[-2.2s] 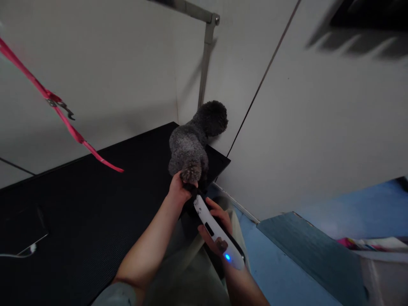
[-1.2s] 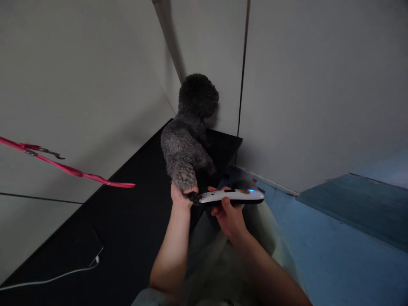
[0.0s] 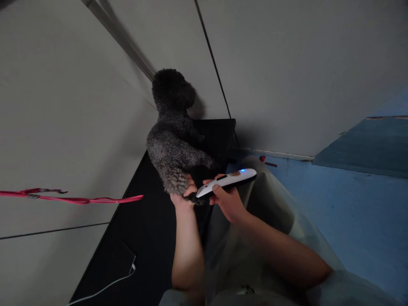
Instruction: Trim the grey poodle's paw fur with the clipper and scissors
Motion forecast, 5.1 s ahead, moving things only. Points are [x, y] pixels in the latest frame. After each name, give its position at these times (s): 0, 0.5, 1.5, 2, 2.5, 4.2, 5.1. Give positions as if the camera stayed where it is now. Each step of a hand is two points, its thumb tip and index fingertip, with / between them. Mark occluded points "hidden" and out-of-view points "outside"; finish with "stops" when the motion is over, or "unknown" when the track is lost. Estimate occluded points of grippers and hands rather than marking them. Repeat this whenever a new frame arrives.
grey poodle: [171, 143] [166, 146] [165, 146] [166, 148] [165, 150] hidden [164, 149]
white electric clipper: [226, 182] [230, 207] [229, 198] [222, 190] [230, 230] [233, 239] [216, 217]
right hand: [212, 184]/[216, 180] [206, 212]/[210, 195] [219, 202]/[220, 192] [206, 211]/[204, 195] [210, 232]/[204, 219] [213, 241]/[213, 224] [203, 221]/[195, 209]

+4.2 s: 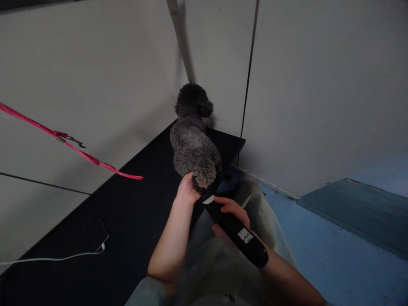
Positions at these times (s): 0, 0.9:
white electric clipper: [236, 231] [223, 211]
right hand: [216, 230]/[222, 215] [209, 212]/[208, 198]

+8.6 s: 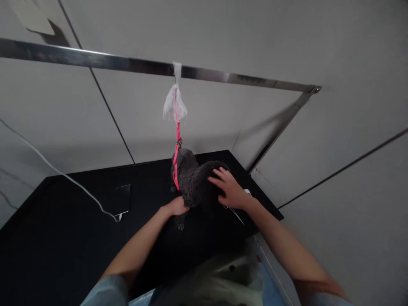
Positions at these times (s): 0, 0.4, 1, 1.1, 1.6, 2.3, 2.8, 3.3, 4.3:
grey poodle: [193, 178] [192, 181] [184, 195] [182, 197] [180, 193] [175, 190] [179, 188] [179, 194] [176, 206]
white nozzle bottle: hidden hidden [236, 194] [236, 194] [236, 194] [236, 194] [236, 194] [232, 191] [207, 210]
left hand: [189, 209]/[193, 206] [184, 206]/[186, 204] [185, 214]/[189, 207] [178, 220]/[181, 214] [184, 211]/[180, 216] [162, 213]/[166, 210] [165, 212]/[166, 207] [163, 213]/[170, 210] [176, 236]/[180, 227]
right hand: [222, 193]/[214, 178] [210, 169]/[210, 166] [202, 213]/[197, 209] [197, 221]/[193, 215] [181, 224]/[174, 215] [167, 228]/[179, 203] [166, 230]/[177, 208] [225, 187]/[226, 186] [199, 216]/[192, 214]

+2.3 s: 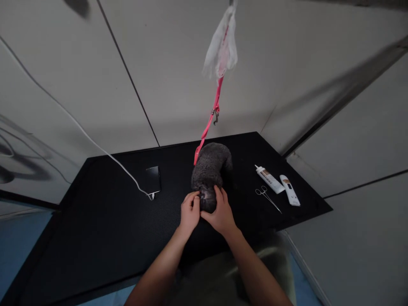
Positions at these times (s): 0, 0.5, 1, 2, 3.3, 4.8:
grey poodle: [210, 172] [213, 169] [215, 176] [213, 188] [211, 192] [211, 193]
white nozzle bottle: [270, 179] [270, 179] [267, 175] [245, 194] [259, 198] [256, 199]
left hand: [198, 194]/[201, 191] [201, 194]/[202, 188] [200, 194]/[205, 192] [216, 219]/[219, 210] [230, 222]/[229, 213] [231, 221]/[231, 215]
right hand: [204, 210]/[215, 185] [203, 212]/[213, 190] [264, 171]/[265, 169] [243, 201]/[233, 198] [255, 198]/[256, 198] [251, 199]/[253, 199]

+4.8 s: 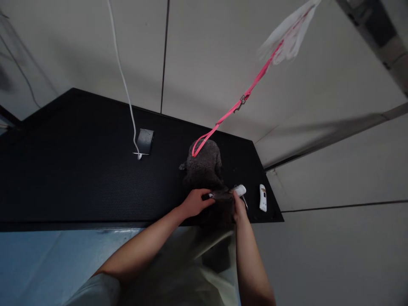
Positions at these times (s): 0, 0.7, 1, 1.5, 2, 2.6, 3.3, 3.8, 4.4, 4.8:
left hand: [215, 199]/[215, 196] [205, 199]/[206, 198] [201, 198]/[202, 202] [200, 201]/[201, 204] [197, 198]/[196, 206] [199, 201]/[199, 204] [199, 199]/[197, 205] [199, 201]/[198, 204] [199, 205]/[198, 206] [197, 203]/[196, 209]
right hand: [237, 188]/[237, 189] [203, 206]/[210, 191] [199, 209]/[208, 194] [199, 209]/[207, 196] [198, 211]/[206, 196] stops

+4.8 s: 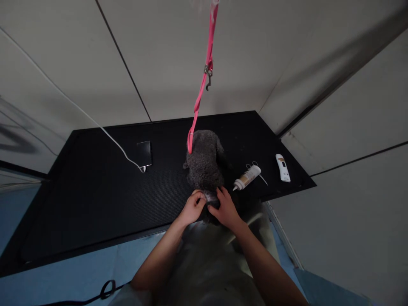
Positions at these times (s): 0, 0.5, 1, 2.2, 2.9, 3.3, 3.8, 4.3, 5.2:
metal scissors: [260, 175] [260, 175] [260, 175] [260, 175] [260, 175] [260, 175] [260, 175] [261, 175] [230, 236]
left hand: [205, 197]/[205, 203] [205, 198]/[206, 204] [206, 195]/[206, 200] [204, 194]/[206, 198] [202, 197]/[203, 202] [152, 221]/[145, 218] [196, 197]/[192, 189] [197, 184]/[195, 180] [212, 194]/[216, 189]
right hand: [211, 206]/[214, 187] [211, 206]/[214, 189] [211, 206]/[214, 188] [210, 206]/[213, 188] [211, 207]/[213, 189] [209, 205]/[216, 186] [199, 214]/[207, 191] [264, 173]/[266, 172] [218, 249]/[217, 254]

